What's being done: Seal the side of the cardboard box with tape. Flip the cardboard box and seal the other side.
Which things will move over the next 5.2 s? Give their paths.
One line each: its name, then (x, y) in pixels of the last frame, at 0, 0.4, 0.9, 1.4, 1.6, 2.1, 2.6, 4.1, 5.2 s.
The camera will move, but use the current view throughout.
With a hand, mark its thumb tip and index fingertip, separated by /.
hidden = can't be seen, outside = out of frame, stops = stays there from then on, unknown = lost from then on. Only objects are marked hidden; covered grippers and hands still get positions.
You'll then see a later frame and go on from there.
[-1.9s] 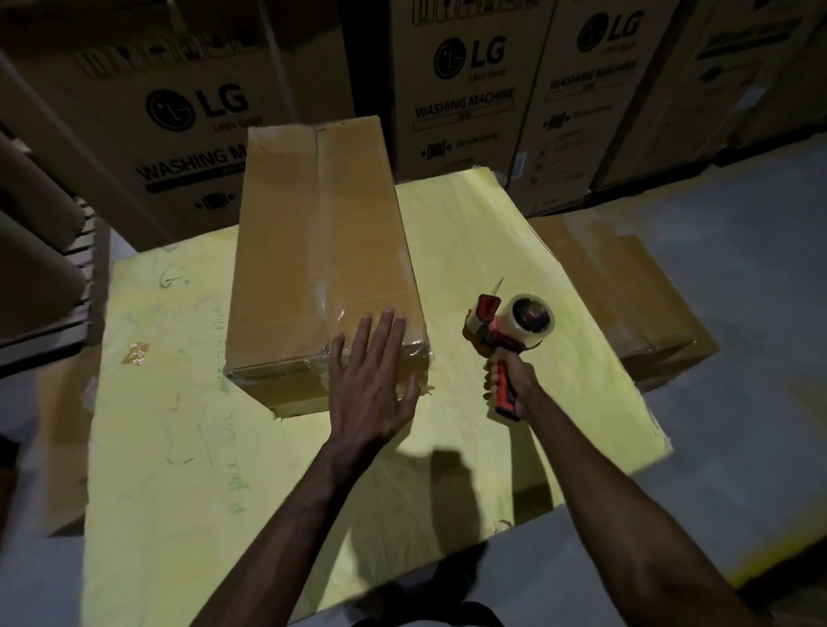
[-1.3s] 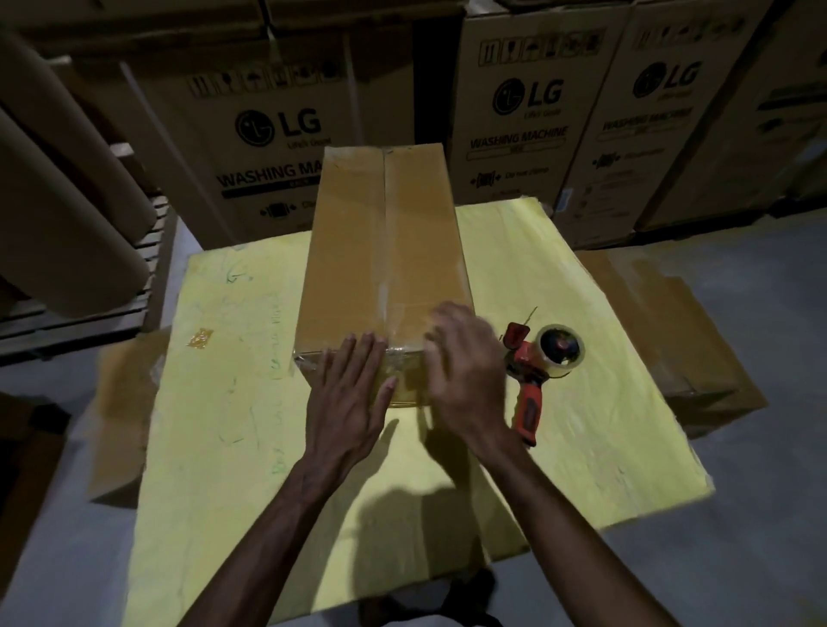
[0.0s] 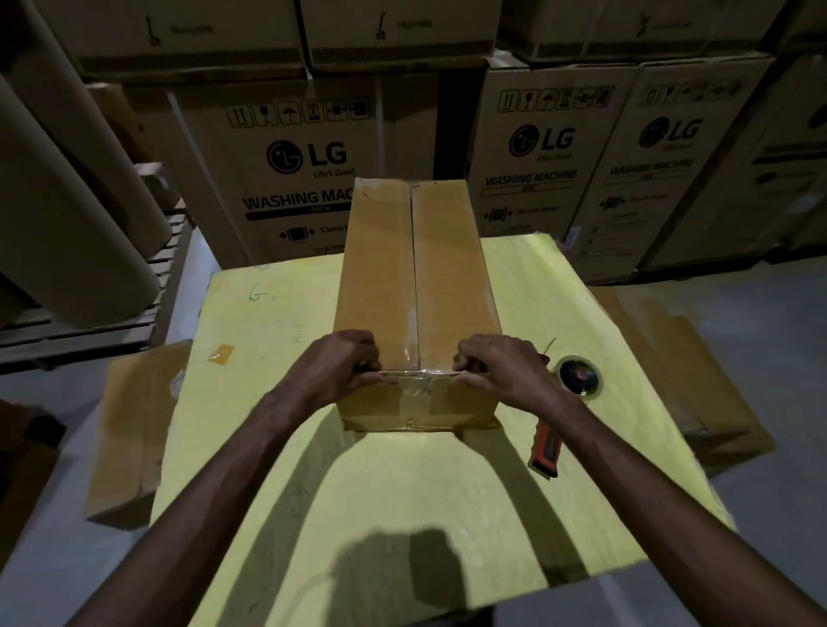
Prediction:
brown cardboard box: (415, 291) (415, 291) (415, 291) (415, 291) (415, 291) (415, 291) (414, 286) (351, 324) (337, 329)
left hand: (388, 378)/(375, 370) (346, 380)/(338, 376) (321, 394)/(342, 368) (344, 396)/(336, 358) (350, 401)/(340, 352) (357, 404)/(351, 343) (395, 415)/(328, 369) (249, 306)/(208, 307) (182, 343)/(162, 363)
right hand: (455, 378)/(462, 367) (482, 384)/(481, 367) (514, 396)/(476, 357) (493, 399)/(475, 349) (511, 395)/(481, 350) (483, 406)/(486, 337) (456, 408)/(516, 382) (229, 467)/(294, 399) (467, 336)/(496, 337)

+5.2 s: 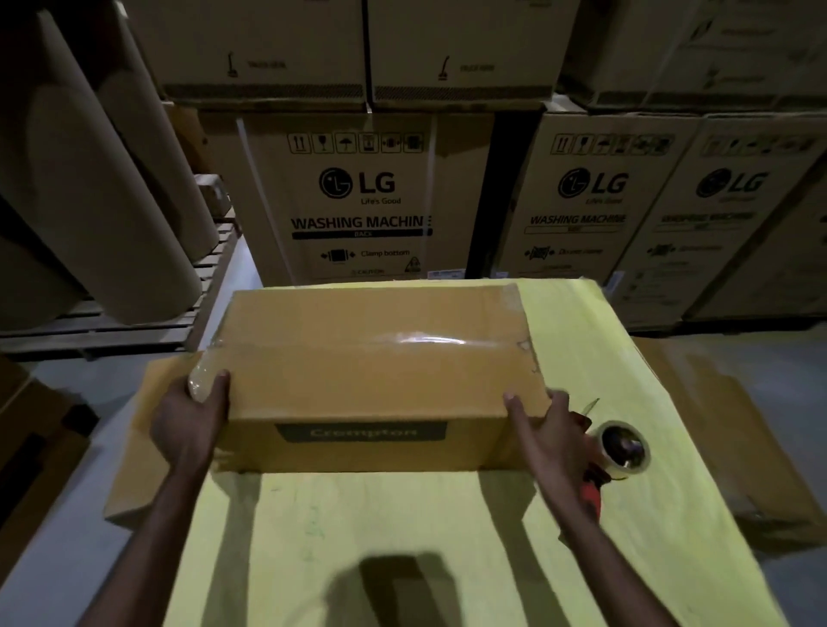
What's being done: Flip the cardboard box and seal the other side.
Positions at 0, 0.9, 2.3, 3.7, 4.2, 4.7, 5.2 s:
brown cardboard box: (375, 368) (369, 372) (374, 373) (424, 331) (425, 332) (409, 337) (409, 337)
red tape dispenser: (602, 460) (602, 460) (602, 460) (602, 460) (602, 460) (592, 458) (606, 420)
left hand: (224, 369)/(201, 385) (340, 368)/(329, 335) (366, 392)/(290, 404) (390, 414)/(353, 363) (400, 433)/(350, 369) (364, 437)/(319, 407) (425, 416)/(429, 425)
right hand: (511, 393)/(541, 396) (331, 374)/(353, 345) (499, 407)/(543, 391) (405, 428)/(445, 393) (415, 440)/(450, 395) (558, 504)/(589, 511) (591, 448)/(582, 455)

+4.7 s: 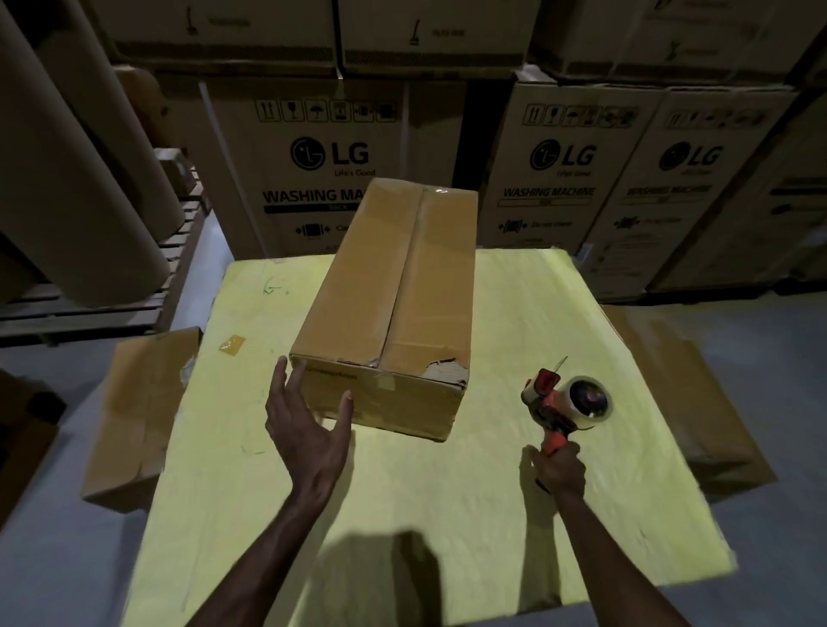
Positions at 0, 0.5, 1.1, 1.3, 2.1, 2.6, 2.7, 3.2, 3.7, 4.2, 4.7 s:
red tape dispenser: (561, 408) (572, 366) (462, 355) (453, 358) (425, 368) (344, 324) (344, 320) (428, 328) (431, 331) (427, 335) (429, 337)
left hand: (347, 391)/(302, 364) (405, 364)/(409, 373) (394, 356)/(431, 378) (388, 376)/(422, 388) (363, 415)/(370, 419) (291, 368)/(311, 364) (286, 353)/(298, 355) (267, 330)/(270, 339) (283, 341)/(288, 348) (289, 344)/(294, 350) (296, 335)/(297, 335)
right hand: (530, 452)/(558, 456) (558, 391)/(551, 399) (502, 417)/(513, 382) (488, 417)/(498, 381) (468, 429)/(471, 393) (409, 370)/(405, 335) (409, 357)/(399, 318) (488, 361)/(479, 328) (490, 358)/(486, 326) (489, 362)/(485, 330) (496, 366)/(487, 333)

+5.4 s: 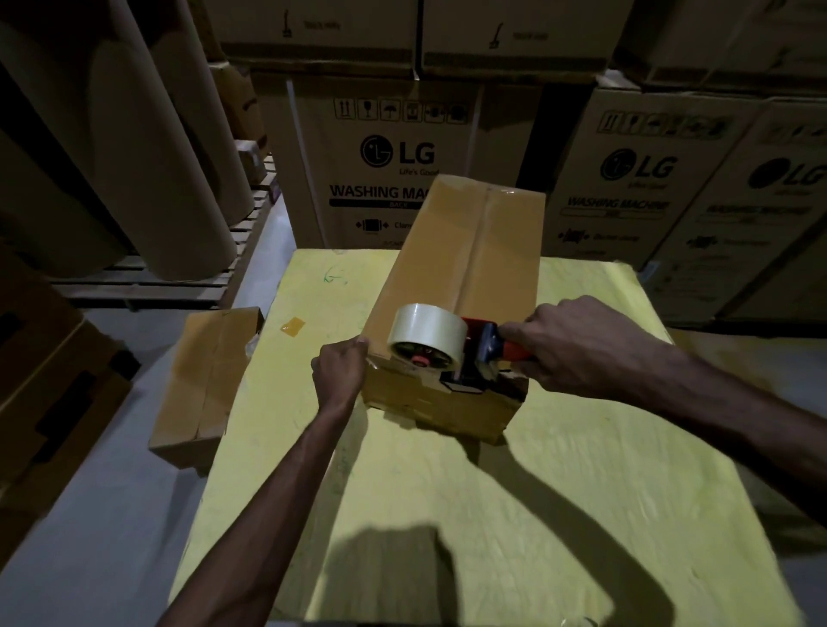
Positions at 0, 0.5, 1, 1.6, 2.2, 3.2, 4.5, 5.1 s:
red tape dispenser: (446, 346) (539, 377) (551, 378) (593, 394) (580, 419) (593, 438) (586, 424) (586, 424)
left hand: (360, 342)/(372, 363) (358, 338)/(362, 363) (481, 411)/(467, 357) (468, 393)/(469, 362) (508, 417)/(500, 355) (510, 427)/(513, 357) (421, 365)/(422, 358) (415, 361)/(407, 351)
right hand: (507, 352)/(502, 326) (605, 396)/(578, 348) (610, 412)/(600, 377) (659, 440)/(649, 411) (597, 468)/(593, 439) (587, 486)/(585, 501) (426, 365)/(443, 362) (445, 372)/(456, 359)

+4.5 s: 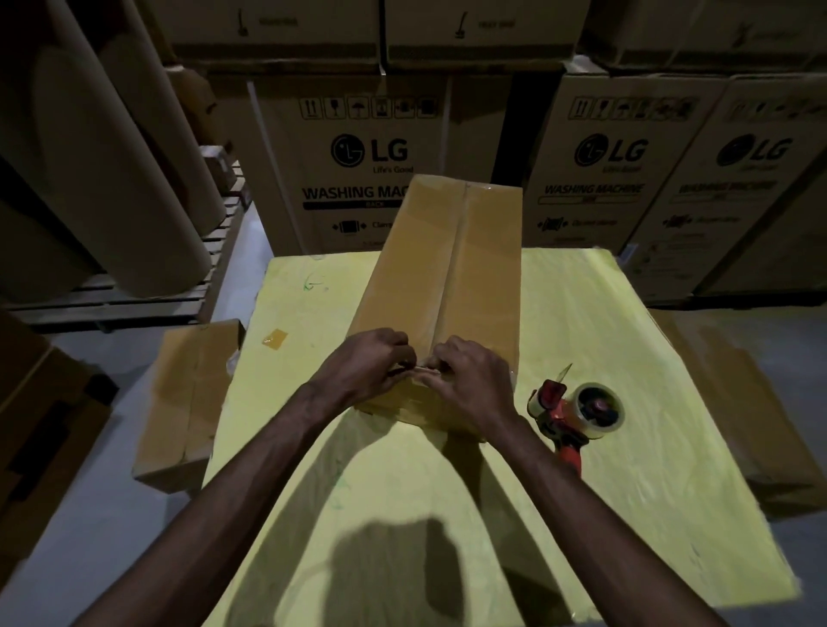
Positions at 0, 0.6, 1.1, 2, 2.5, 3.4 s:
brown cardboard box: (446, 295) (446, 295) (446, 295) (446, 295) (446, 295) (498, 265)
left hand: (410, 374)/(411, 366) (404, 369)/(394, 361) (359, 365)/(347, 352) (350, 373)/(343, 339) (373, 388)/(352, 343) (448, 282)/(422, 260)
right hand: (415, 374)/(432, 368) (435, 378)/(445, 364) (489, 393)/(488, 358) (494, 400)/(489, 357) (487, 412)/(502, 352) (544, 325)/(567, 296)

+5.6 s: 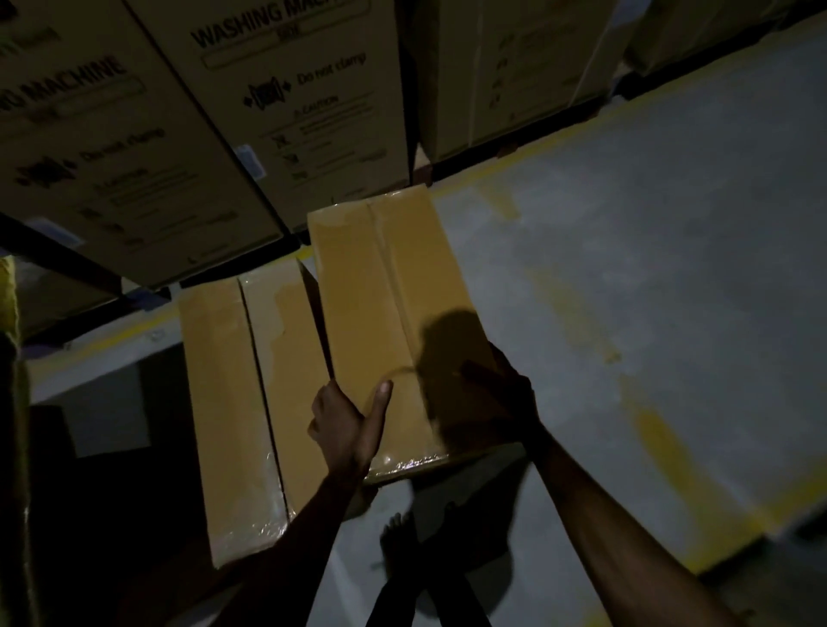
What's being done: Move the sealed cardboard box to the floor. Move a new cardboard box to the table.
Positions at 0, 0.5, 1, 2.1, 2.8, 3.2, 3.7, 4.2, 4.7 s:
brown cardboard box: (403, 330) (392, 346) (378, 363) hidden hidden hidden hidden hidden hidden

